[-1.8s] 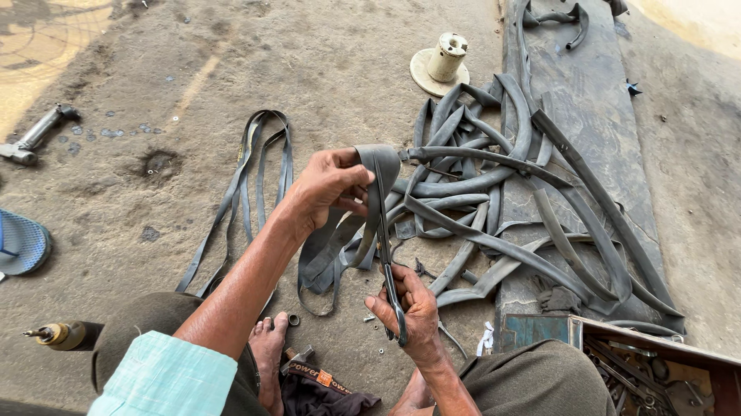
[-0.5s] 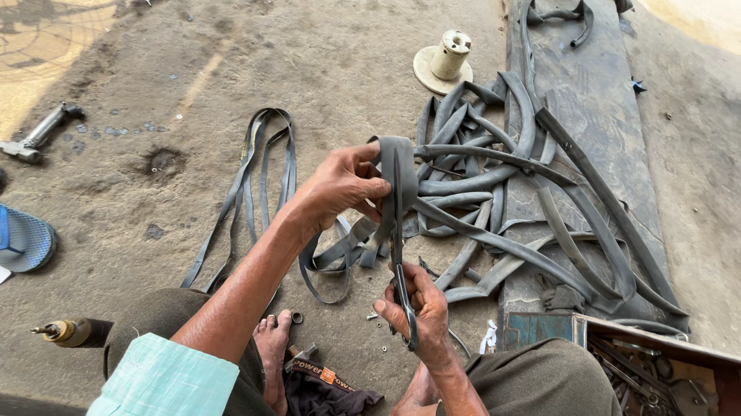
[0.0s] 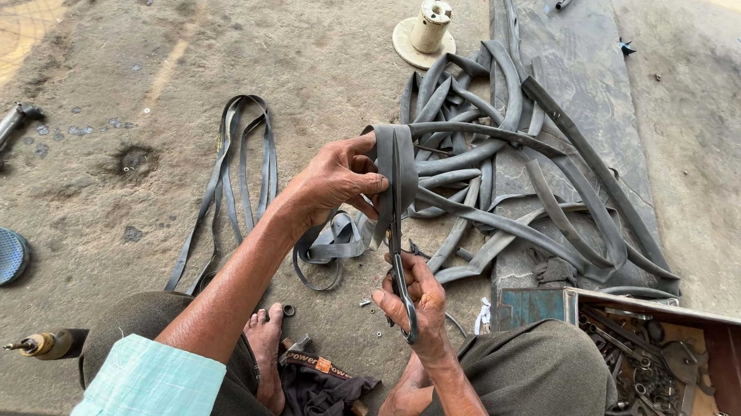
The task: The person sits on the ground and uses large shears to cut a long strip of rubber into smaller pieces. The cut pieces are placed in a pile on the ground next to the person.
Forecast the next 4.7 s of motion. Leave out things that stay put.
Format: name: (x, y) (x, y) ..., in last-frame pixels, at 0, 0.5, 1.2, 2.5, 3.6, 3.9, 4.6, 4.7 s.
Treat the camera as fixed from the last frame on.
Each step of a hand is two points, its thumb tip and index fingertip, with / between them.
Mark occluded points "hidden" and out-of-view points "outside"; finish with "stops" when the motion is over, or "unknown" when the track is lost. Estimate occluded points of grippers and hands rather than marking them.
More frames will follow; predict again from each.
wide grey rubber strip: (397, 159) (394, 152) (400, 151) (385, 156) (381, 168) (384, 165) (397, 174) (397, 174)
left hand: (387, 181)/(392, 148) (386, 163)/(392, 141) (389, 171)/(400, 141) (374, 165)/(380, 144) (372, 169)/(377, 156) (374, 170)/(382, 153) (387, 176)/(396, 165) (387, 175)/(396, 162)
right hand: (379, 295)/(389, 258) (374, 301)/(390, 266) (380, 289)/(393, 254) (368, 291)/(380, 262) (365, 293)/(375, 266) (364, 294)/(376, 269) (369, 297)/(384, 267) (370, 296)/(385, 266)

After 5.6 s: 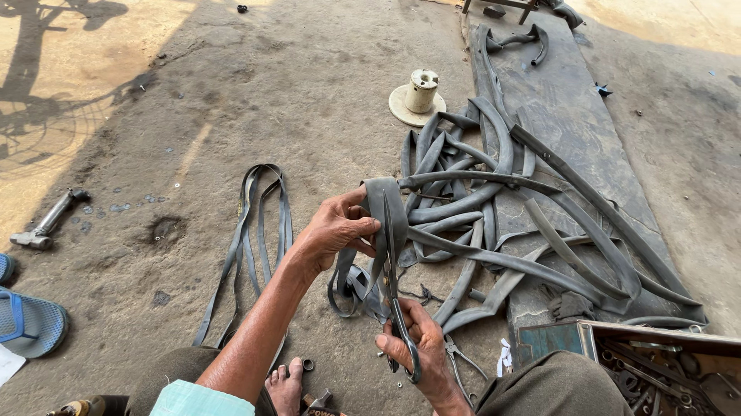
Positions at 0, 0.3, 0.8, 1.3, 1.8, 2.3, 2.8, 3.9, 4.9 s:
wide grey rubber strip: (388, 208) (392, 208) (390, 209) (383, 201) (376, 202) (379, 206) (365, 199) (365, 201) (373, 206)
left hand: (380, 223)/(383, 197) (383, 230)/(387, 198) (383, 230)/(386, 196) (375, 228)/(380, 197) (367, 217)/(370, 189) (371, 227)/(376, 194) (359, 210)/(362, 189) (358, 210)/(363, 189) (366, 229)/(362, 199)

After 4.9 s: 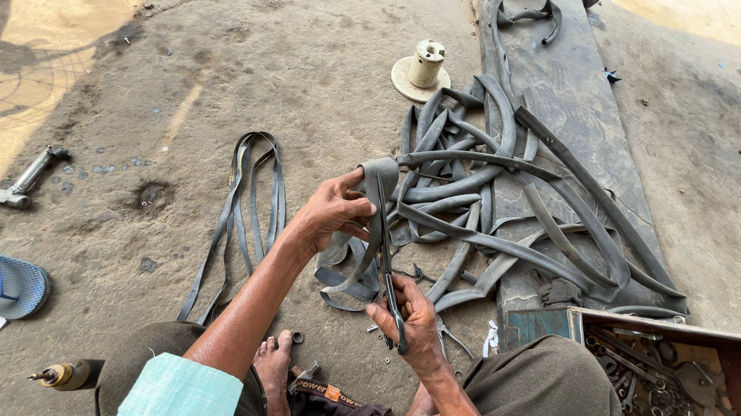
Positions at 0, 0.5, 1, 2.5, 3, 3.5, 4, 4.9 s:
wide grey rubber strip: (381, 183) (381, 185) (383, 186) (380, 183) (371, 171) (383, 183) (376, 179) (381, 183)
left hand: (373, 206)/(370, 175) (374, 205)/(378, 170) (376, 211)/(378, 173) (373, 212)/(376, 172) (360, 186)/(361, 154) (374, 207)/(376, 166) (371, 208)/(373, 168) (375, 212)/(370, 171)

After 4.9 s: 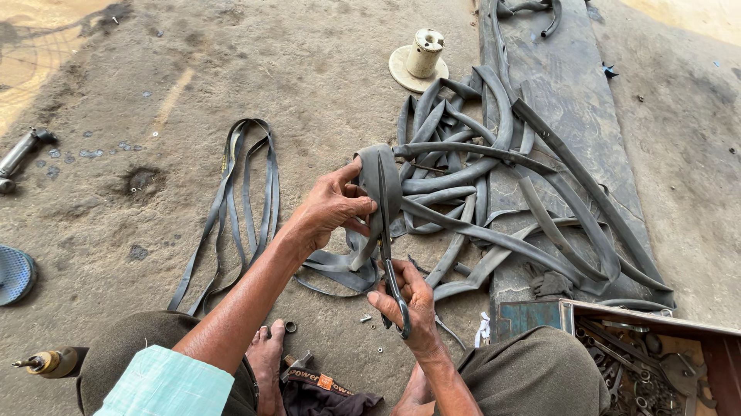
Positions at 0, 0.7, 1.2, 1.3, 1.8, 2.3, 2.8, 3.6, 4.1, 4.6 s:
large metal shears: (388, 259) (386, 262) (386, 263) (387, 262) (388, 261) (389, 261) (453, 215) (482, 228) (413, 247) (403, 235)
wide grey rubber strip: (381, 176) (376, 173) (379, 174) (383, 177) (382, 174) (385, 175) (392, 215) (345, 196) (354, 216) (385, 207)
narrow grey rubber strip: hidden hidden hidden hidden hidden hidden (378, 191) (286, 124) (345, 94) (411, 96)
left hand: (375, 205)/(370, 163) (367, 195)/(366, 165) (371, 195)/(373, 166) (375, 200)/(377, 169) (372, 200)/(375, 167) (373, 205)/(380, 177) (377, 210)/(393, 171) (291, 274)/(289, 254) (287, 324)/(275, 313) (287, 334)/(277, 325)
right hand: (373, 297)/(381, 266) (371, 299)/(381, 270) (370, 304)/(381, 271) (372, 302)/(382, 268) (373, 300)/(383, 267) (372, 297)/(385, 267) (417, 263)/(433, 236) (459, 249)/(463, 239) (399, 266)/(407, 247) (386, 252)/(400, 220)

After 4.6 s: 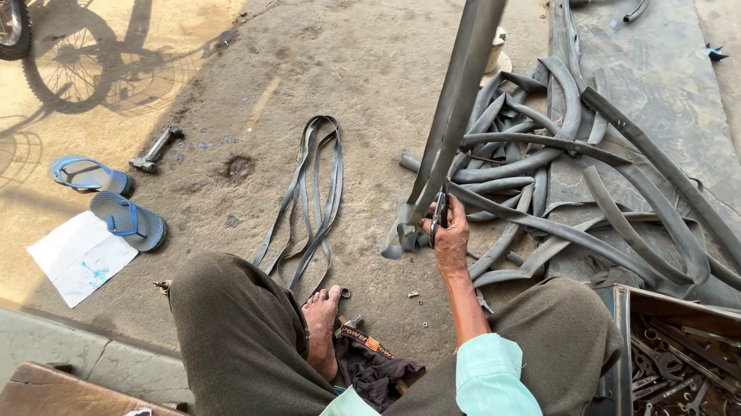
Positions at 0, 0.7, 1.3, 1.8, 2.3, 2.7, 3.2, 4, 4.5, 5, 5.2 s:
large metal shears: (440, 208) (335, 266) (599, 153) (599, 186) (564, 193) (545, 191) (508, 176) (458, 191) (515, 163) (504, 173) (469, 186)
wide grey rubber strip: (426, 185) (324, 290) (527, 205) (535, 247) (512, 241) (501, 241) (457, 230) (436, 205) (458, 208) (440, 225) (434, 199)
narrow grey rubber strip: (454, 81) (315, 120) (323, 161) (331, 85) (328, 24) (291, 167) (291, 155) stops
left hand: (337, 298)/(329, 290) (304, 255)/(306, 246) (318, 159)/(314, 160) (317, 70)/(321, 60) (323, 8)/outside (266, 190)/(263, 149) (382, 185)/(381, 184) (437, 172)/(441, 181) (442, 231)/(441, 224) (448, 212)/(451, 211) (437, 188)/(440, 189)
right hand: (422, 222)/(438, 195) (337, 300)/(338, 265) (558, 220)/(565, 176) (571, 232)/(585, 209) (543, 233)/(551, 214) (525, 229)/(534, 212) (484, 216)/(496, 195) (441, 223)/(454, 195) (491, 194)/(499, 183) (477, 205)/(488, 192) (448, 218)/(461, 193)

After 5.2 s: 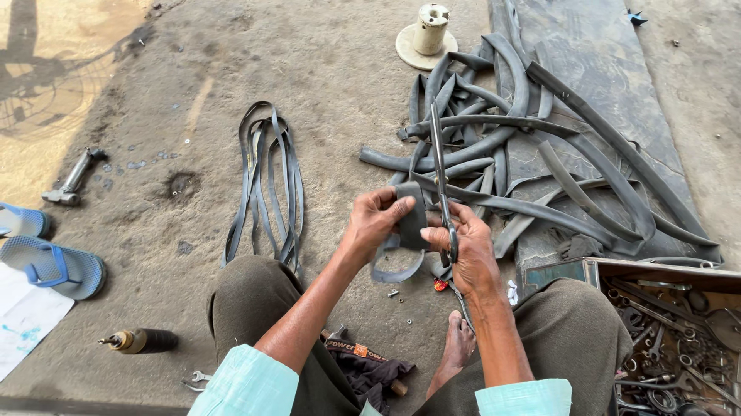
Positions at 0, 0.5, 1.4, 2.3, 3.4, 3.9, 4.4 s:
large metal shears: (443, 196) (452, 181) (440, 191) (433, 196) (439, 201) (439, 199) (435, 187)
wide grey rubber strip: (410, 213) (420, 236) (412, 235) (404, 242) (409, 231) (406, 231) (410, 220)
left hand: (411, 201)/(414, 200) (406, 201)/(412, 235) (414, 244)/(417, 231) (400, 234)/(405, 242) (408, 236)/(415, 227) (404, 231)/(408, 226) (409, 227)/(410, 207)
right hand: (428, 232)/(436, 203) (431, 225)/(444, 198) (423, 234)/(440, 204) (413, 236)/(430, 211) (424, 231)/(437, 209) stops

